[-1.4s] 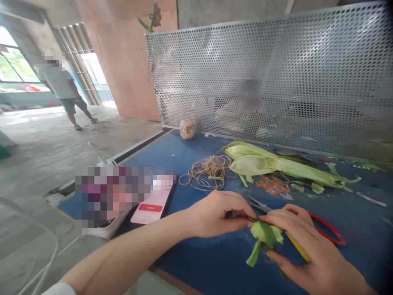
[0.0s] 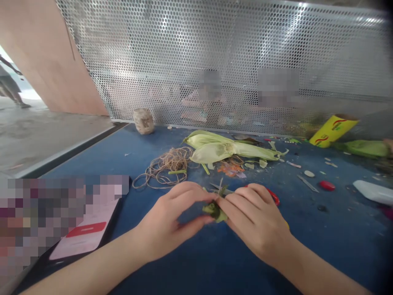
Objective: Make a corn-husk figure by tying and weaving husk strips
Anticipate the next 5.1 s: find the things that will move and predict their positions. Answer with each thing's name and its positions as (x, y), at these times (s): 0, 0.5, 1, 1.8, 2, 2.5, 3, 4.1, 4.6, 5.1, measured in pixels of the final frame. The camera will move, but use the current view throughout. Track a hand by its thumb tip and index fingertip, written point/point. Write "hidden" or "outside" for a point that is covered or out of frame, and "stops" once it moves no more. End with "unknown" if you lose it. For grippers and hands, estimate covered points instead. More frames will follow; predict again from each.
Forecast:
knotted green corn-husk figure: (216, 209) (204, 203) (207, 200) (208, 200) (207, 200) (216, 208) (223, 233) (217, 217) (226, 213) (245, 200)
left hand: (207, 219)/(216, 200) (203, 212)/(206, 198) (197, 204)/(198, 196) (203, 205)/(205, 201) (200, 205)/(204, 199) (208, 213)/(217, 205) (207, 224)/(215, 225) (66, 198)/(16, 210) unknown
right hand: (226, 209)/(218, 200) (223, 212)/(210, 203) (219, 208)/(208, 201) (218, 209)/(212, 206) (217, 211)/(210, 208) (225, 206)/(219, 209) (227, 231)/(222, 234) (219, 209)/(217, 214) (224, 203)/(219, 209) (243, 186)/(227, 192)

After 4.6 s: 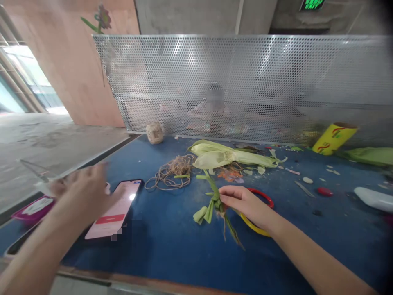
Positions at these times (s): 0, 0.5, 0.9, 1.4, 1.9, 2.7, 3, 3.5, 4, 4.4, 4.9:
knotted green corn-husk figure: (218, 205) (231, 193) (230, 201) (238, 198) (236, 213) (234, 218) (234, 218) (234, 218) (230, 207) (225, 193) (218, 197)
short rolled pale husk piece: (200, 215) (200, 215) (200, 215) (201, 214) (213, 202) (214, 204) (216, 200) (217, 199) (209, 187) (212, 184) (214, 187)
right hand: (217, 198)/(215, 203) (231, 183)/(220, 189) (225, 205)/(222, 209) (233, 198)/(228, 201) (222, 197)/(222, 177) (217, 205)/(212, 202) (216, 204)/(215, 199) (219, 200)/(216, 197) (221, 205)/(230, 197) (227, 198)/(225, 185) (221, 198)/(225, 195)

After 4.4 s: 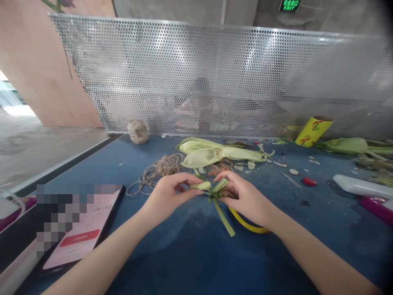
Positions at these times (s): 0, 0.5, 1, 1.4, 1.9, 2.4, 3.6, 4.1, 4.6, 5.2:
knotted green corn-husk figure: (216, 195) (209, 200) (205, 218) stops
short rolled pale husk piece: (201, 186) (203, 190) (196, 200) (180, 208) (169, 215) stops
red and yellow handled scissors: (236, 206) (236, 206) (236, 206) (232, 200) (230, 198) (231, 178) (230, 171) (233, 170) (248, 159) (211, 151)
tangle of brown twine: (161, 170) (161, 170) (161, 170) (161, 170) (161, 170) (161, 174) (164, 164) (140, 136) (124, 150) (123, 153)
left hand: (202, 191)/(203, 187) (205, 197)/(203, 192) (197, 204)/(197, 203) (177, 210)/(176, 208) (145, 192)/(149, 188) (162, 163)/(161, 160) (168, 155)/(168, 150) (130, 116)/(132, 119) (173, 154)/(174, 147) (176, 151)/(175, 150)
right hand: (219, 200)/(215, 186) (212, 202)/(216, 198) (213, 202)/(209, 197) (235, 192)/(237, 194) (251, 209)/(239, 199) (237, 187)/(238, 177) (222, 180)/(231, 174) (226, 178)/(233, 172) (238, 166)/(245, 162) (206, 157)/(210, 149)

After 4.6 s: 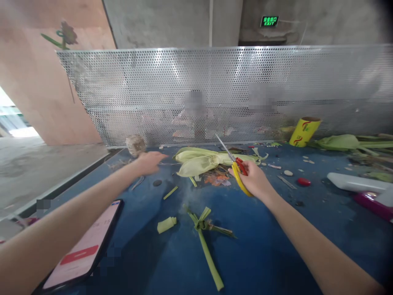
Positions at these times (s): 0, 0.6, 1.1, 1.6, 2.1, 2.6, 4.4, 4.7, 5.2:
red and yellow handled scissors: (236, 166) (205, 160) (176, 158) (229, 105) (219, 120) (204, 135) (260, 145) (253, 138) (271, 143)
tangle of brown twine: (123, 166) (122, 169) (151, 163) (155, 200) (135, 146) (145, 179) (140, 181) (137, 181) (151, 180)
right hand: (230, 172)/(237, 168) (202, 165)/(205, 157) (169, 168)/(175, 159) (214, 120)/(225, 113) (203, 134)/(213, 126) (194, 148)/(199, 147) (239, 160)/(246, 153) (235, 145)/(236, 147) (256, 148)/(267, 144)

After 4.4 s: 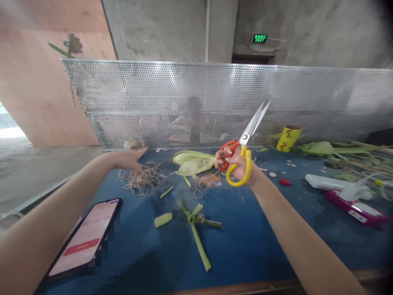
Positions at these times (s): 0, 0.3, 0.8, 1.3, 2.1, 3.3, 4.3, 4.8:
red and yellow handled scissors: (241, 149) (233, 143) (254, 148) (257, 146) (161, 160) (181, 156) (238, 150) (277, 135)
tangle of brown twine: (142, 178) (141, 177) (151, 178) (142, 178) (146, 181) (149, 181) (142, 179) (138, 179)
left hand: (148, 150)/(149, 143) (203, 182)/(203, 174) (161, 162)/(162, 164) (133, 157)/(133, 159) (150, 167)/(151, 167) (142, 167)/(141, 157) (69, 150)/(87, 154) (92, 148)/(95, 158)
right hand: (225, 161)/(232, 155) (220, 149)/(223, 150) (241, 152)/(251, 149) (239, 144)/(249, 145) (156, 167)/(158, 155) (170, 160)/(179, 151) (228, 156)/(235, 156) (257, 137)/(267, 138)

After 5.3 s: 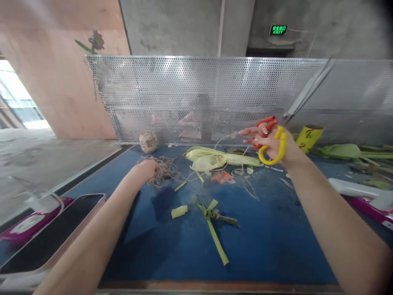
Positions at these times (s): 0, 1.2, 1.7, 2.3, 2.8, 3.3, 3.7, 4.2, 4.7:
red and yellow handled scissors: (277, 129) (157, 152) (147, 175) (161, 136) (192, 145) (185, 166) (175, 165) (176, 165) (194, 166)
tangle of brown twine: (163, 170) (152, 173) (158, 166) (153, 161) (156, 166) (163, 167) (160, 167) stops
left hand: (163, 167)/(162, 163) (144, 176)/(145, 173) unknown
right hand: (251, 142)/(264, 136) (145, 161)/(152, 161) (138, 180)/(138, 180) (153, 141)/(154, 139) (177, 150)/(185, 151) (180, 177)/(193, 166) (166, 174)/(180, 170) (167, 174)/(185, 165) unknown

